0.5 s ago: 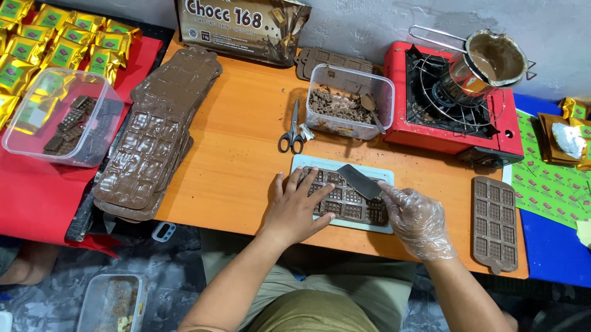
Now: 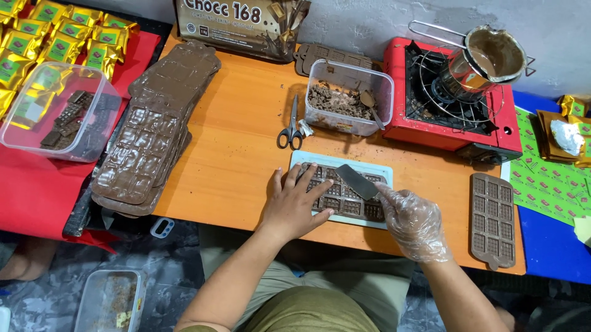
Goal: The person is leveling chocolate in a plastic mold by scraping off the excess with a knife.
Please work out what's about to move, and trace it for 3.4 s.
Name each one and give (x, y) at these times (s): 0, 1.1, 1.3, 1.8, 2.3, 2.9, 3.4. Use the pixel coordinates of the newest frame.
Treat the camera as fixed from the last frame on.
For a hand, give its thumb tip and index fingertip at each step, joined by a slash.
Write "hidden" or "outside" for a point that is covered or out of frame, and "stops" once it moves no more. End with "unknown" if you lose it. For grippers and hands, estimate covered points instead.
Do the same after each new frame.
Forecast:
flat metal scraper knife: (357, 182) (361, 184) (359, 188) (357, 191) (356, 193) (354, 194) (352, 197)
right hand: (390, 198)/(378, 190) (392, 202)/(380, 192) (390, 205)/(378, 197) (389, 209)/(377, 200) (387, 211)/(376, 202) (384, 214)/(374, 203) (380, 218)/(374, 201)

